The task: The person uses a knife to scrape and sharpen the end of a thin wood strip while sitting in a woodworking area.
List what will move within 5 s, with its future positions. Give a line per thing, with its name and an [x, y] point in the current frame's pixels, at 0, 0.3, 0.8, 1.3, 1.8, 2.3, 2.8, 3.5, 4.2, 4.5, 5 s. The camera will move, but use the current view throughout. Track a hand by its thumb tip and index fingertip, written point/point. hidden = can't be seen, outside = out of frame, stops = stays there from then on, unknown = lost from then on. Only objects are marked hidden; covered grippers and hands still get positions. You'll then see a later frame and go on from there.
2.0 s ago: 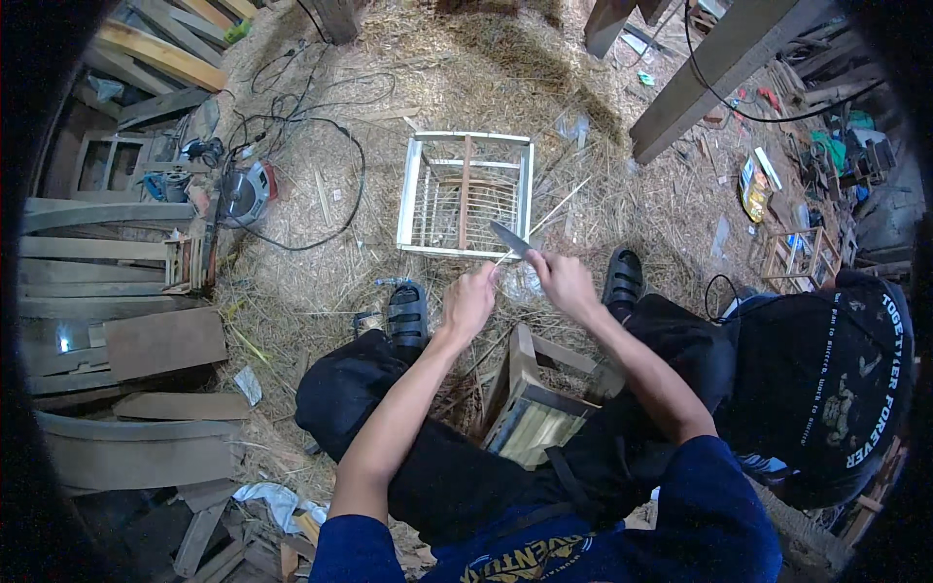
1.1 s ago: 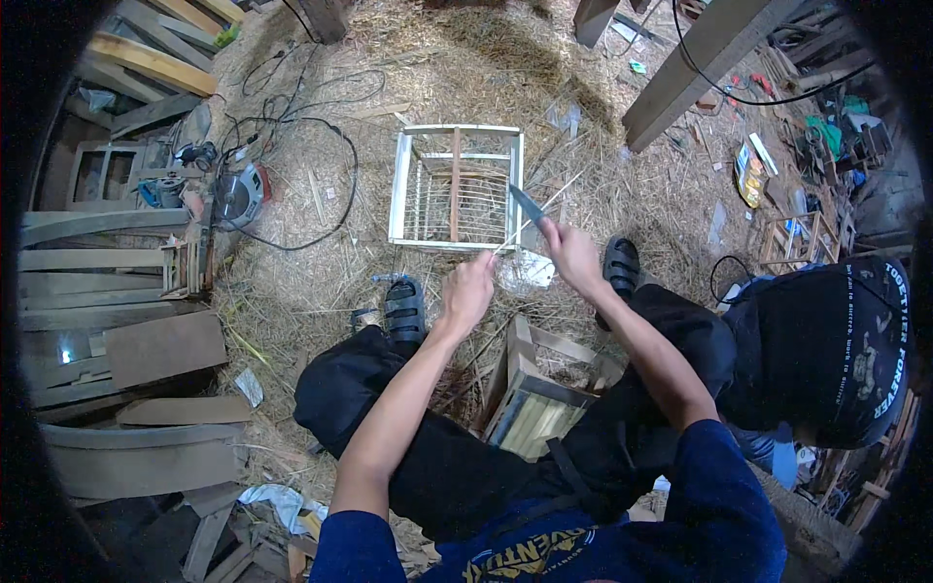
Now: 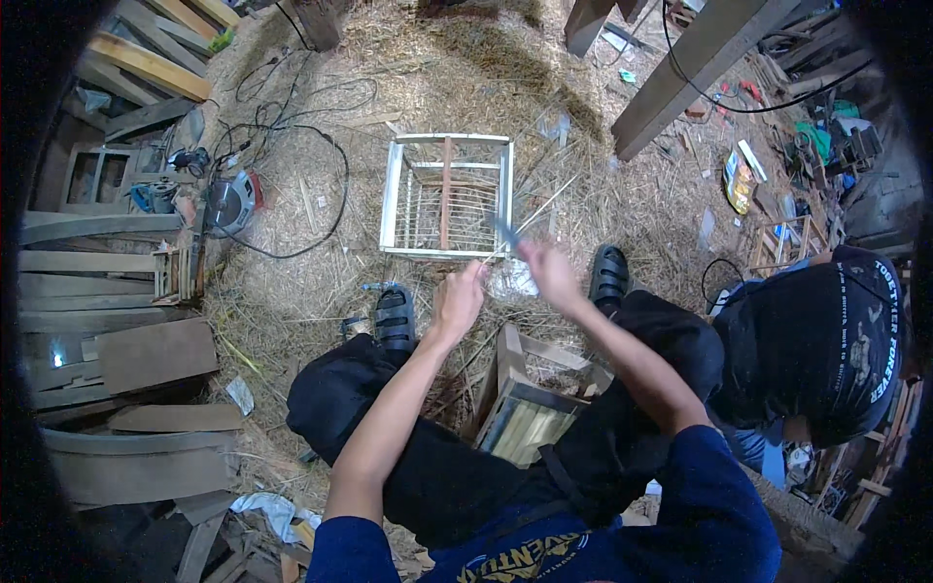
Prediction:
steel knife: [512, 239] [497, 248] [542, 213] [538, 215] [507, 245] [552, 219] [545, 217] [507, 247] [537, 254] [556, 293] [521, 268]
thin wood strip: [528, 222] [529, 223] [524, 222] [515, 230] [511, 233] [517, 239] [517, 237] [511, 235] [496, 271] [513, 321] [468, 276]
left hand: [475, 276]/[478, 273] [480, 270]/[477, 275] [476, 273]/[474, 277] [472, 275]/[469, 290] [469, 276]/[464, 297] [466, 278]/[466, 283] [465, 277]/[465, 280] [467, 278]/[465, 284] [477, 284]/[471, 272] [495, 333]/[470, 297] [482, 319]/[494, 321]
right hand: [524, 238]/[527, 259] [513, 248]/[519, 266] [541, 230]/[545, 253] [544, 229]/[547, 253] [527, 249]/[532, 266] [554, 234]/[557, 249] [553, 233]/[555, 258] [518, 254]/[524, 271] [538, 280]/[551, 272] [541, 315]/[538, 331] [538, 299]/[520, 286]

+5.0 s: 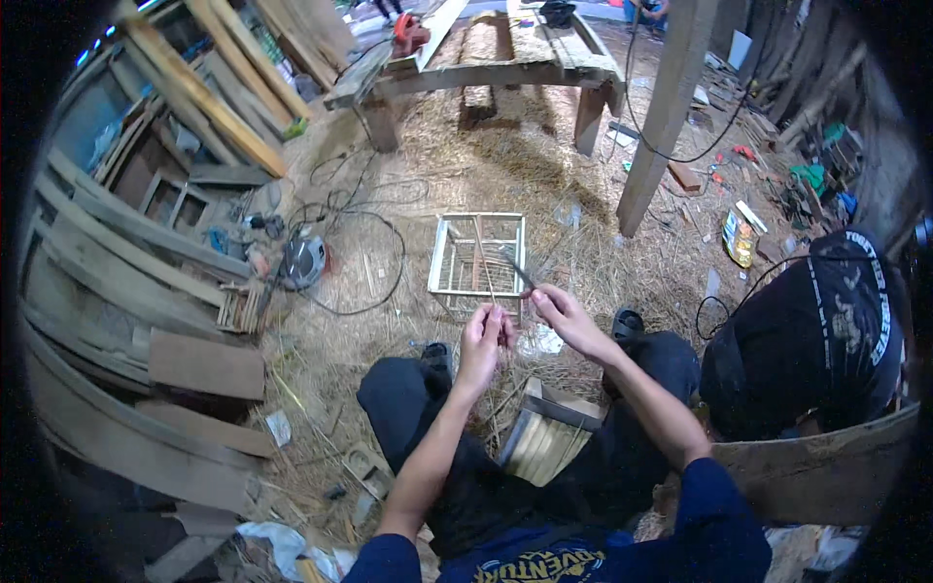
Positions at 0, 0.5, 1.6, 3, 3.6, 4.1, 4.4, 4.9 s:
steel knife: [523, 277] [499, 307] [558, 256] [508, 312] [590, 243] [528, 274] [507, 309] [519, 303]
thin wood strip: [488, 280] [501, 292] [523, 290] [522, 299] [497, 316] [492, 294] [499, 292] [516, 297]
right hand: [534, 294]/[525, 295] [512, 320]/[507, 303] [564, 269]/[568, 254] [520, 320]/[531, 311] [599, 252]/[607, 261] [542, 281]/[550, 282] [520, 316]/[529, 311] [528, 310]/[537, 297]

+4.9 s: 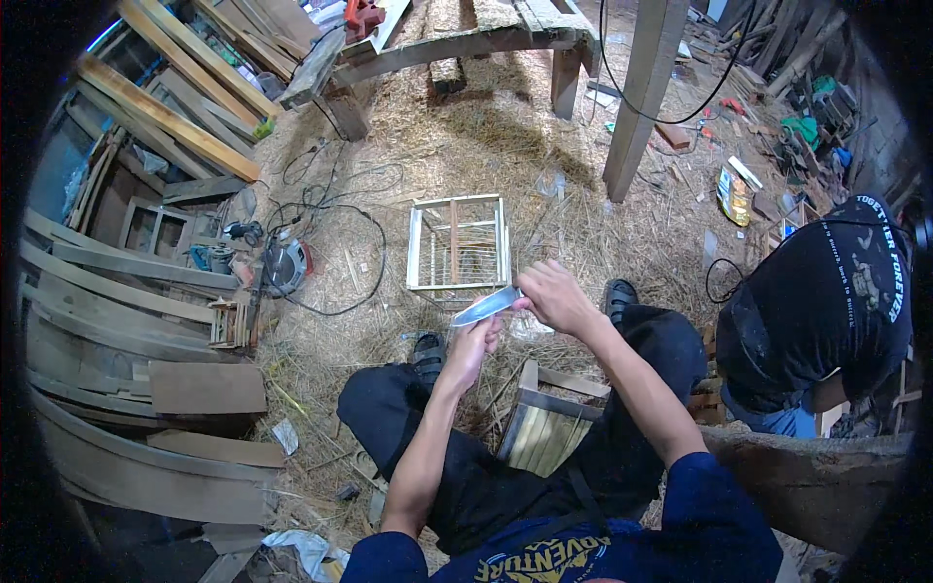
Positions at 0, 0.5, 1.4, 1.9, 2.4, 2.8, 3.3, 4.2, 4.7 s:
steel knife: [501, 299] [541, 234] [511, 261] [487, 313] [505, 297] [544, 228] [484, 306] [520, 255] [509, 268]
thin wood strip: [497, 291] [499, 298] [469, 300] [481, 304] [482, 305] [487, 306] [480, 301] [484, 304] [488, 307]
left hand: [492, 307]/[502, 305] [495, 309]/[502, 319] [469, 313]/[479, 311] [486, 323]/[493, 322] [486, 311]/[492, 310] [486, 320]/[493, 325] [477, 308]/[485, 312] [481, 316]/[489, 325] [483, 320]/[489, 327]
right hand: [512, 306]/[521, 289] [546, 244]/[561, 243] [523, 273]/[533, 268] [510, 304]/[520, 295] [523, 300]/[531, 293] [548, 245]/[558, 249] [503, 293]/[520, 287] [526, 274]/[543, 271] [522, 277]/[539, 274]

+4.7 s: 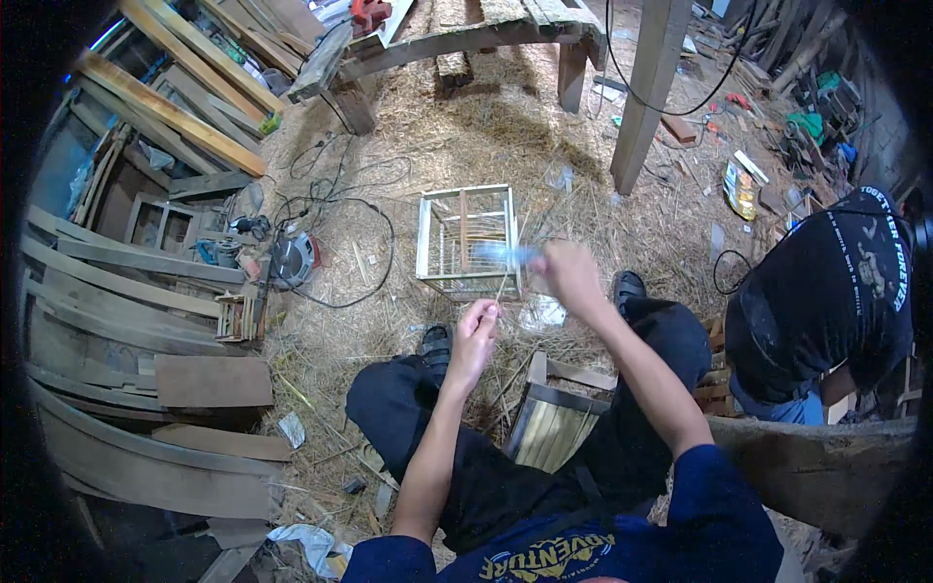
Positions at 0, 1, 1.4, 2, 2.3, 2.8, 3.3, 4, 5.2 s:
steel knife: [519, 257] [519, 249] [548, 224] [496, 299] [495, 303] [511, 266] [494, 297] [505, 262] [496, 284]
thin wood strip: [499, 294] [495, 286] [485, 284] [489, 291] [496, 292] [490, 285] [489, 291] [489, 276] [501, 291]
left hand: [493, 307]/[499, 315] [494, 304]/[504, 307] [484, 296]/[493, 298] [489, 299]/[496, 303] [493, 306]/[501, 312] [487, 294]/[499, 301] [489, 301]/[499, 303] [493, 288]/[502, 293] [496, 299]/[505, 301]
right hand: [532, 265]/[549, 263] [530, 272]/[539, 269] [548, 245]/[554, 248] [519, 283]/[526, 282] [515, 289]/[524, 286] [523, 274]/[525, 266] [514, 283]/[515, 279] [519, 275]/[521, 265] [521, 267]/[522, 260]

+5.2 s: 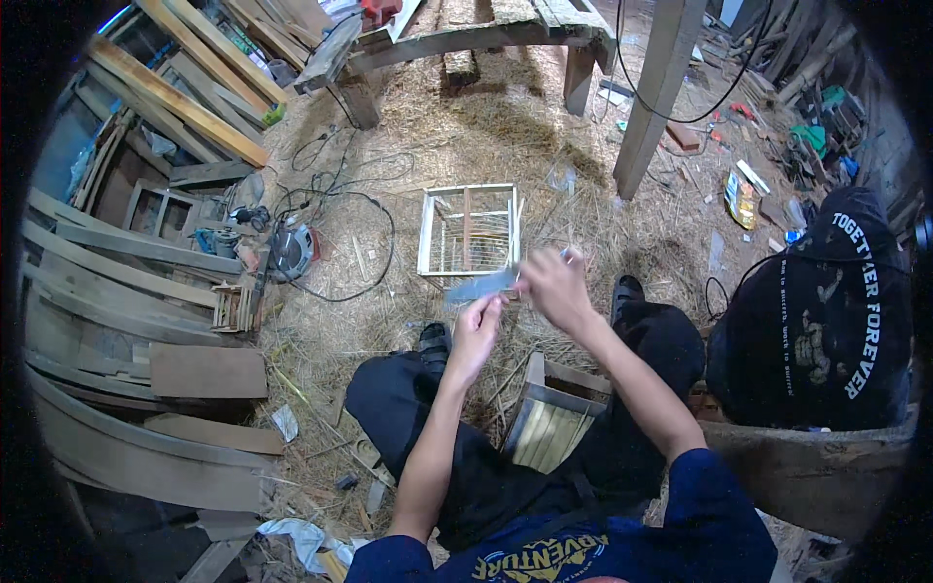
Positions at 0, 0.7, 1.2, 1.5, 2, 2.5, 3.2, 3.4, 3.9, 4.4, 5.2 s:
steel knife: [499, 281] [544, 221] [540, 226] [531, 250] [491, 300] [502, 278] [502, 288] [550, 222] [509, 272] [523, 259] [569, 220]
thin wood strip: [503, 289] [529, 287] [524, 292] [510, 293] [496, 290] [488, 289] [499, 296] [496, 296] [489, 318] [512, 312] [496, 302]
left hand: [499, 296]/[507, 299] [517, 312]/[524, 307] [516, 312]/[523, 310] [509, 303]/[520, 300] [497, 303]/[506, 299] [490, 294]/[497, 297] [496, 304]/[505, 311] [495, 304]/[504, 310] [494, 293]/[500, 299] [512, 310]/[519, 315] [497, 303]/[505, 308]
right hand: [524, 266]/[525, 259] [551, 242]/[555, 239] [534, 249]/[534, 258] [535, 254]/[530, 263] [512, 300]/[511, 287] [516, 285]/[524, 275] [526, 285]/[535, 275] [564, 236]/[570, 241] [526, 274]/[534, 268] [517, 279]/[532, 248] [556, 240]/[555, 240]

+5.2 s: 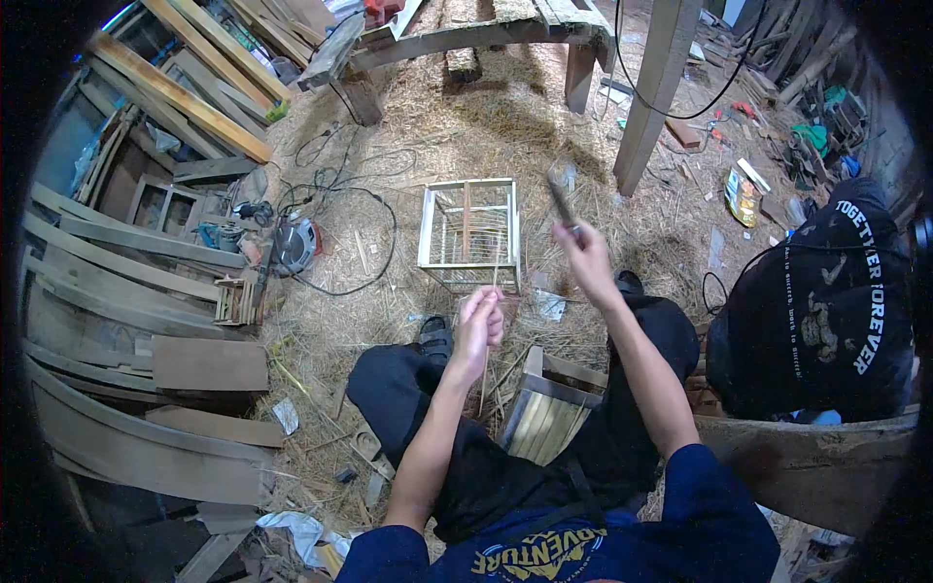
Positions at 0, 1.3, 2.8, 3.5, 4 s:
steel knife: [566, 214] [493, 286] [530, 242] [481, 305] [526, 237]
thin wood strip: [493, 294] [483, 302] [491, 304] [481, 314] [495, 311]
left hand: [494, 295]/[502, 300] [494, 293]/[502, 297] [486, 299]/[493, 277] [477, 304]/[482, 281] [486, 306]/[494, 285]
right hand: [552, 234]/[551, 235] [509, 292]/[514, 277] [538, 256]/[545, 248] [496, 309]/[505, 297] [547, 248]/[551, 244]

